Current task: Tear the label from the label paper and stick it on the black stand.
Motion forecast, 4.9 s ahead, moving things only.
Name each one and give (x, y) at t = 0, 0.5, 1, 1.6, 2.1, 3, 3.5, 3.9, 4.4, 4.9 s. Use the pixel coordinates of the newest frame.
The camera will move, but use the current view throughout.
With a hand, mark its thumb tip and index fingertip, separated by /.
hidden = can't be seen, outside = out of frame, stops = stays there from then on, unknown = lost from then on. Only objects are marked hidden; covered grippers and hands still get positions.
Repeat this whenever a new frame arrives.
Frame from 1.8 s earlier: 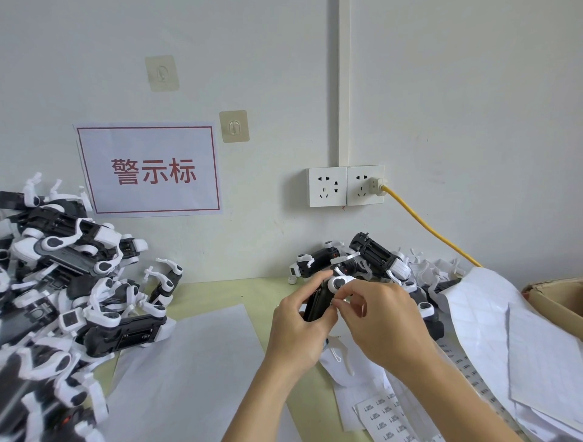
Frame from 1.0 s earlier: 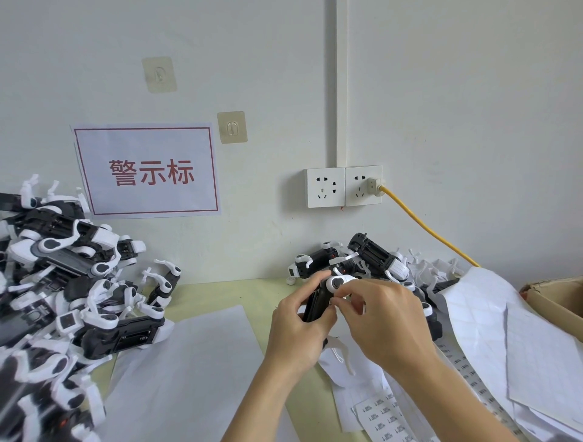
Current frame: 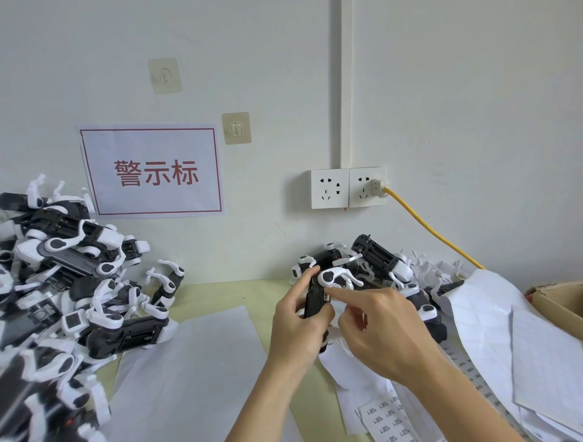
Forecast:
black stand with white legs: (316, 301) (313, 301) (314, 301) (309, 298) (308, 297) (309, 299) (310, 298) (306, 297) (304, 296) (333, 304)
small white label: (326, 293) (324, 293) (324, 294) (318, 289) (317, 287) (318, 289) (318, 287) (313, 287) (309, 286) (331, 286)
left hand: (326, 304)/(322, 261) (324, 301)/(319, 261) (326, 301)/(320, 260) (322, 302)/(316, 259) (321, 301)/(314, 258) (323, 306)/(320, 260) (321, 302)/(317, 257) (317, 299)/(310, 260) (311, 290)/(304, 263) (342, 314)/(332, 270)
right hand: (352, 311)/(325, 296) (348, 312)/(313, 285) (348, 312)/(311, 283) (349, 314)/(313, 289) (348, 313)/(313, 286) (351, 314)/(311, 289) (350, 315)/(312, 274) (352, 318)/(311, 295) (349, 300)/(328, 299) (342, 286)/(343, 247)

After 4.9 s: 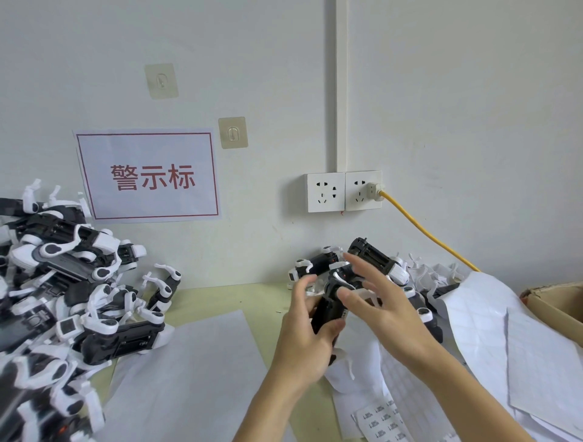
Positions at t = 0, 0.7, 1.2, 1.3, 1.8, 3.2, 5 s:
black stand with white legs: (329, 308) (340, 290) (337, 282) (334, 283) (326, 282) (423, 257) hidden
small white label: (327, 290) (359, 290) (353, 286) (350, 286) (337, 286) (445, 250) hidden
left hand: (337, 318)/(327, 274) (306, 287)/(318, 288) (291, 277)/(307, 281) (288, 278)/(304, 276) (302, 284)/(311, 286) (313, 290)/(337, 320) (53, 224)/(4, 202)
right hand: (337, 290)/(338, 251) (368, 261)/(358, 269) (375, 261)/(355, 260) (369, 263)/(353, 260) (363, 265)/(351, 259) (463, 246)/(444, 252) (359, 325)/(345, 319)

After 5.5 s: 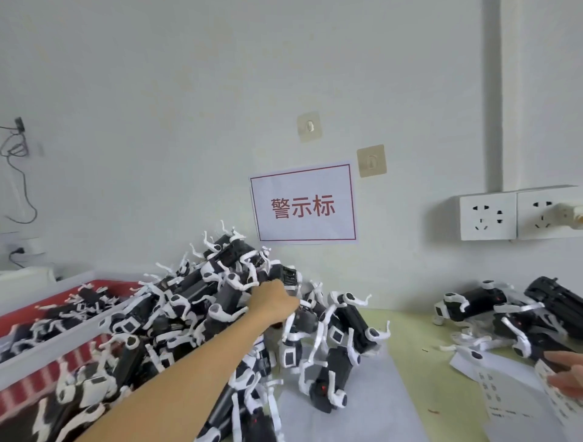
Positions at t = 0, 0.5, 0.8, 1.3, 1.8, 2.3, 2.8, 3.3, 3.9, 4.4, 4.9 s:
black stand with white legs: (332, 376) (332, 376) (332, 376) (332, 376) (332, 376) (398, 372) (392, 359) stops
black stand with white legs: (294, 350) (306, 372) (306, 372) (306, 372) (306, 372) (342, 370) (356, 378) stops
black stand with white legs: hidden (289, 349) (289, 349) (312, 381) (318, 384) stops
black stand with white legs: (339, 309) (365, 323) (365, 323) (365, 323) (378, 318) (377, 310) stops
partly used white label sheet: (565, 406) (565, 406) (565, 406) (565, 406) (565, 406) (565, 406) (565, 406) (523, 411) (513, 401) (535, 411) (542, 426)

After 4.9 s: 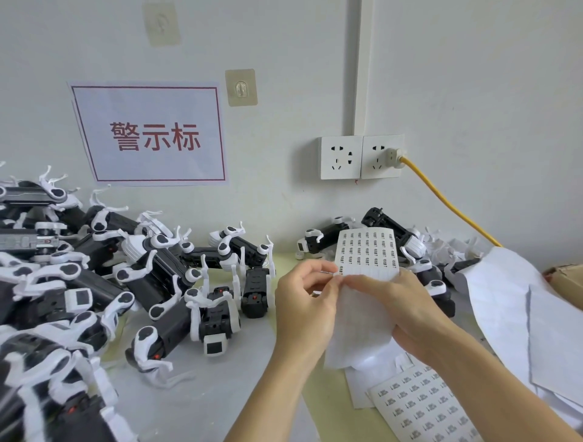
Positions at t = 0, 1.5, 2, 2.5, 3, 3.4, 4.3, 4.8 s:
partly used white label sheet: (364, 299) (363, 292) (372, 293) (375, 293) (375, 293) (380, 292) (408, 326) (430, 329)
small white label: hidden hidden hidden hidden hidden (351, 287) (329, 268) (318, 272)
left hand: (338, 275)/(339, 271) (335, 281)/(340, 289) (339, 280)/(346, 284) (338, 280)/(345, 285) (344, 278)/(349, 284) (351, 282)/(356, 286) (325, 270)/(333, 277) (312, 270)/(320, 277)
right hand: (343, 282)/(341, 271) (347, 285)/(340, 284) (348, 283)/(342, 277) (351, 286)/(346, 279) (351, 284)/(346, 276) (362, 288)/(351, 272) (369, 302)/(372, 278) (357, 279)/(336, 273)

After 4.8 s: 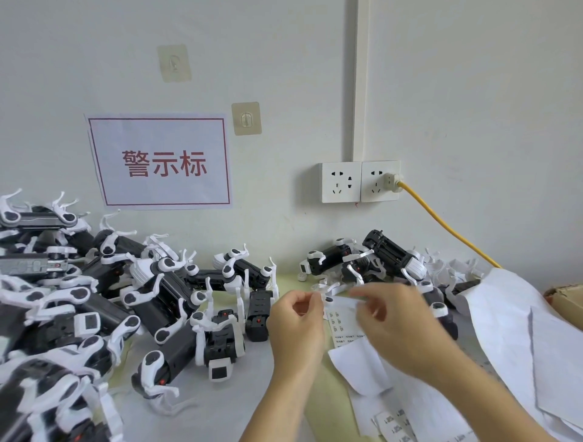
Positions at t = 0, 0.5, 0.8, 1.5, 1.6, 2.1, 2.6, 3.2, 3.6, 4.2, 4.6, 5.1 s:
black stand with white legs: (259, 315) (259, 315) (257, 316) (300, 314) (308, 312) (363, 270) (337, 291) (333, 298) (339, 295) (344, 292) (326, 287) (318, 290)
small white label: (322, 295) (318, 295) (336, 284) (347, 284) (350, 282) hidden hidden hidden hidden hidden hidden (347, 289)
left hand: (316, 293)/(324, 300) (311, 294)/(321, 302) (306, 302)/(311, 290) (268, 315)/(283, 305) (271, 315)/(279, 303) (333, 306)/(326, 295) (325, 270)/(299, 261) (300, 271)/(307, 281) (323, 277)/(307, 302) (342, 288)/(339, 307) (317, 287)/(308, 291) (314, 292)/(300, 299)
right hand: (359, 302)/(339, 296) (334, 332)/(302, 291) (337, 319)/(327, 283) (333, 319)/(337, 282) (331, 315)/(342, 279) (356, 277)/(397, 252) (342, 303)/(361, 259) (351, 289)/(368, 250) (362, 276)/(377, 247) (374, 268)/(379, 248) (372, 268)/(372, 266) (342, 289)/(342, 301)

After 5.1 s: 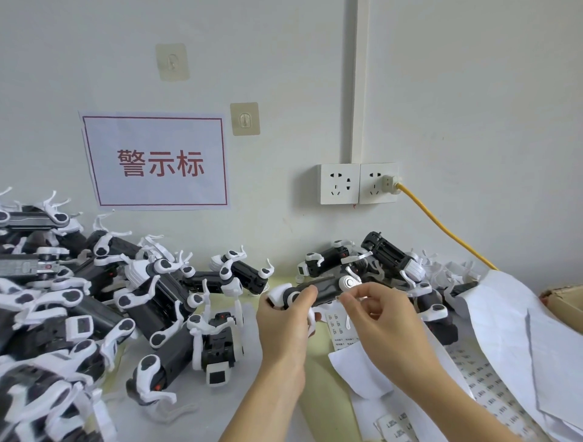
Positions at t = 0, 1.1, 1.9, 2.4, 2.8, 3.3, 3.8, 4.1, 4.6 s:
black stand with white legs: (319, 292) (354, 288) (336, 309) (338, 309) (340, 311) (340, 312) (339, 312) stops
small white label: (348, 291) hidden (359, 284) (352, 300) stops
left hand: (314, 294)/(301, 301) (363, 298)/(348, 319) (361, 322)/(335, 301) (362, 318)/(344, 267) (364, 315)/(349, 269) (359, 313)/(342, 269) (359, 310)/(343, 271) (359, 308)/(345, 269) (351, 310)/(355, 275)
right hand: (344, 291)/(343, 303) (423, 260)/(414, 266) (360, 290)/(360, 304) (355, 295)/(354, 308) (356, 294)/(357, 309) (359, 294)/(357, 307) (359, 294)/(356, 306) (356, 293)/(352, 303) (354, 298)/(349, 305)

